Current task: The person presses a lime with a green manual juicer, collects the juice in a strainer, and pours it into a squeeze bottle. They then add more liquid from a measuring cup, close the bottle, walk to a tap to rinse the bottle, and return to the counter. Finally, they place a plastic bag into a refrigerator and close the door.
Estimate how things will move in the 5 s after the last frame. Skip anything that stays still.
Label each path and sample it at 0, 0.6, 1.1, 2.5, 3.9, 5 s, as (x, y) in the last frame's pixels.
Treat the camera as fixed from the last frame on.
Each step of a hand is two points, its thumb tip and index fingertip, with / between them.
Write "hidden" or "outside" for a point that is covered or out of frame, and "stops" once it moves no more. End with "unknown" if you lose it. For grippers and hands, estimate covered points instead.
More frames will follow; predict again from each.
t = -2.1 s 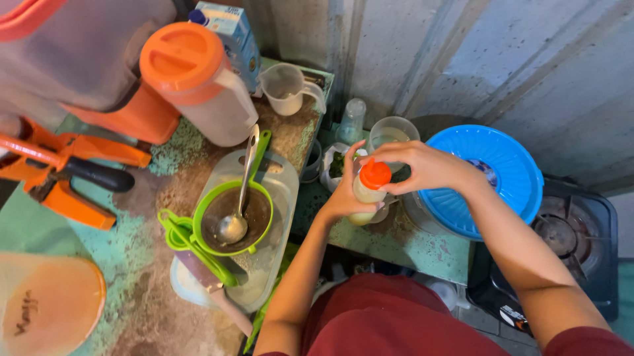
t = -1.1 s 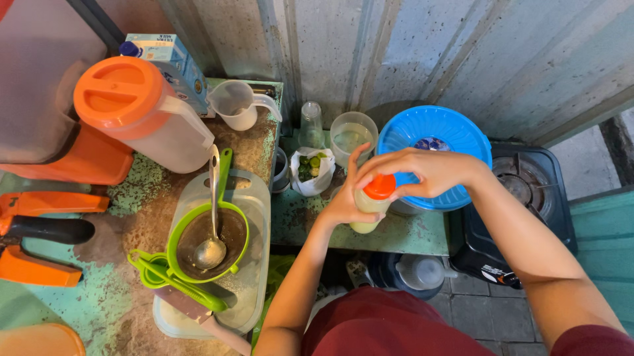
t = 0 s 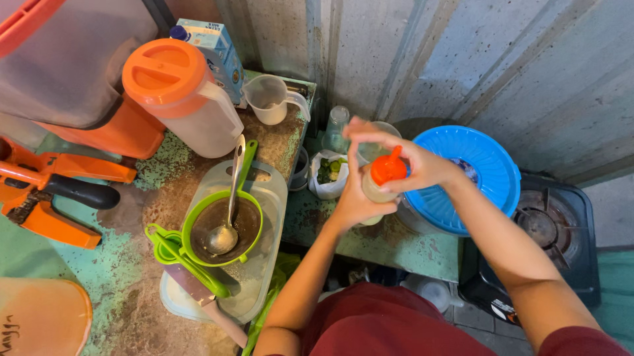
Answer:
translucent squeeze bottle: (376, 194) (369, 176) (363, 176) (329, 201) (334, 187) (325, 159)
orange nozzle cap: (388, 170) (374, 155) (369, 154) (334, 181) (343, 162) (323, 120)
left hand: (397, 203)/(352, 134) (398, 184)/(338, 125) (391, 182)/(333, 129) (347, 207)/(313, 155) (360, 209)/(333, 150) (351, 168)/(320, 146)
right hand: (382, 191)/(359, 141) (350, 166)/(350, 158) (344, 166)/(333, 135) (330, 206)/(296, 183) (328, 174)/(322, 157) (317, 132)/(313, 127)

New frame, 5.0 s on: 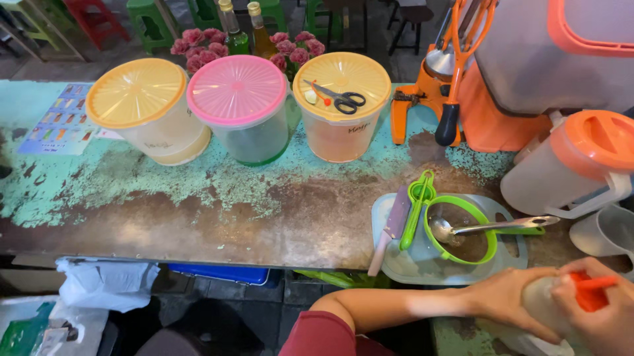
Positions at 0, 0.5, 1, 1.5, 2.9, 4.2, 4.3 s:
translucent squeeze bottle: (540, 305) (477, 296) (426, 262) (431, 238) (430, 234) hidden hidden
orange nozzle cap: (588, 293) (513, 275) (443, 254) (439, 229) (450, 215) stops
left hand: (549, 340)/(552, 295) (495, 313)/(510, 274) (441, 285)/(444, 249) (448, 254)/(441, 227) (451, 237)/(449, 210) (452, 237)/(446, 215) (451, 239)/(444, 226)
right hand: (566, 287)/(569, 281) (494, 272)/(495, 259) (425, 261)/(413, 256) (420, 231)/(409, 222) (428, 218)/(417, 212) (428, 214)/(423, 209) (427, 215)/(423, 209)

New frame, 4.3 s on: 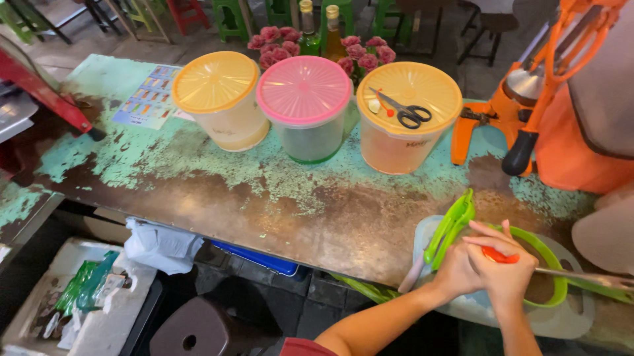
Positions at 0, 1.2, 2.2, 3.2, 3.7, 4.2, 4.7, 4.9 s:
translucent squeeze bottle: hidden (491, 330) outside hidden hidden hidden hidden hidden
orange nozzle cap: (500, 255) (523, 344) outside hidden hidden hidden hidden hidden
left hand: (497, 275)/(490, 259) outside/(516, 329) outside unknown
right hand: (474, 245)/(470, 238) (484, 326)/(579, 320) outside unknown

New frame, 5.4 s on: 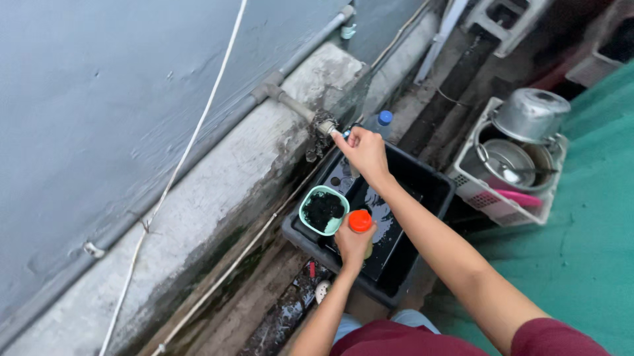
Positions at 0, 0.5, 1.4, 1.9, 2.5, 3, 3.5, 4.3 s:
translucent squeeze bottle: (363, 237) (366, 222) (356, 210) (365, 205) (352, 202) (353, 203) (351, 198) (359, 196)
orange nozzle cap: (361, 221) (355, 209) (355, 208) (376, 214) (372, 219) (367, 221) (361, 212) (382, 206)
left hand: (376, 223)/(361, 215) (369, 204)/(351, 204) (369, 198)/(354, 199) (352, 218)/(354, 200) (337, 196)/(350, 184) (333, 193)/(345, 187) (334, 193)/(351, 183) (336, 181)/(344, 179)
right hand: (336, 135)/(355, 149) (327, 145)/(345, 147) (342, 188)/(337, 198) (346, 203)/(342, 205) (339, 184)/(337, 188) (341, 192)/(345, 201) (334, 172)/(342, 184) (323, 140)/(318, 133)

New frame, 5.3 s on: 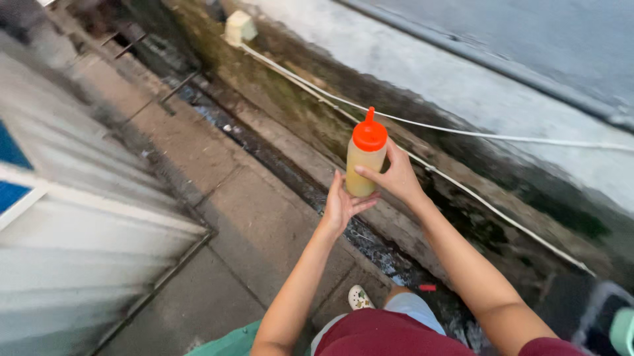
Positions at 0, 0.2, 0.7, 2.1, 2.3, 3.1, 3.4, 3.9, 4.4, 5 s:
translucent squeeze bottle: (365, 166) (278, 151) (102, 196) outside outside outside outside hidden hidden hidden
orange nozzle cap: (369, 134) (260, 122) (36, 192) outside outside outside hidden hidden hidden hidden
left hand: (336, 172)/(361, 174) (278, 165)/(307, 160) (128, 201)/(105, 203) outside outside outside outside outside outside unknown
right hand: (356, 170)/(366, 134) (282, 164)/(274, 128) (149, 208)/(120, 190) outside outside outside outside outside outside unknown

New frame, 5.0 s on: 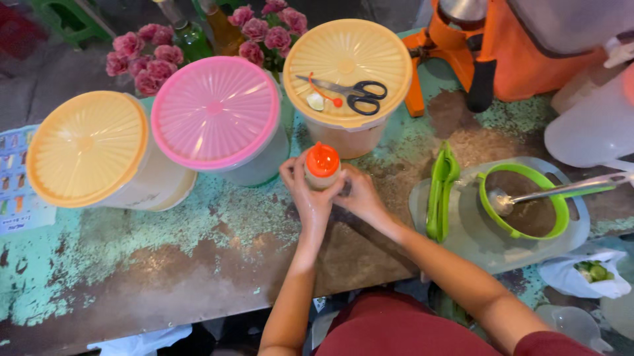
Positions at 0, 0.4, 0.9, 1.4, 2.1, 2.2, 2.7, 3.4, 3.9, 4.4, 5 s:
translucent squeeze bottle: (321, 175) (302, 156) (301, 152) (297, 148) (297, 148) (297, 148) (297, 148) hidden hidden hidden hidden
orange nozzle cap: (322, 160) (293, 136) (293, 133) (289, 130) (289, 130) (289, 130) (289, 130) hidden hidden hidden hidden
white plastic bag of limes: (586, 274) (586, 274) (586, 274) (586, 274) (586, 274) (586, 274) (586, 274) (561, 260) (549, 262) (585, 266) (604, 267)
left hand: (344, 176)/(308, 152) (312, 170)/(286, 149) (316, 164)/(292, 148) (305, 192)/(287, 172) (435, 221)/(417, 197) (436, 219)/(422, 191) (423, 217)/(410, 179) (553, 274)/(564, 254) (531, 240)/(521, 238) (570, 256)/(593, 241) (586, 287)/(597, 224)
right hand: (329, 195)/(330, 169) (312, 173)/(316, 147) (342, 149)/(340, 140) (358, 106)/(367, 70) (523, 244)/(534, 245) (532, 257)/(537, 255) (519, 321)/(541, 313) (562, 264)/(571, 258) (555, 268)/(550, 278) (586, 274)/(608, 267) (601, 255)/(599, 247)

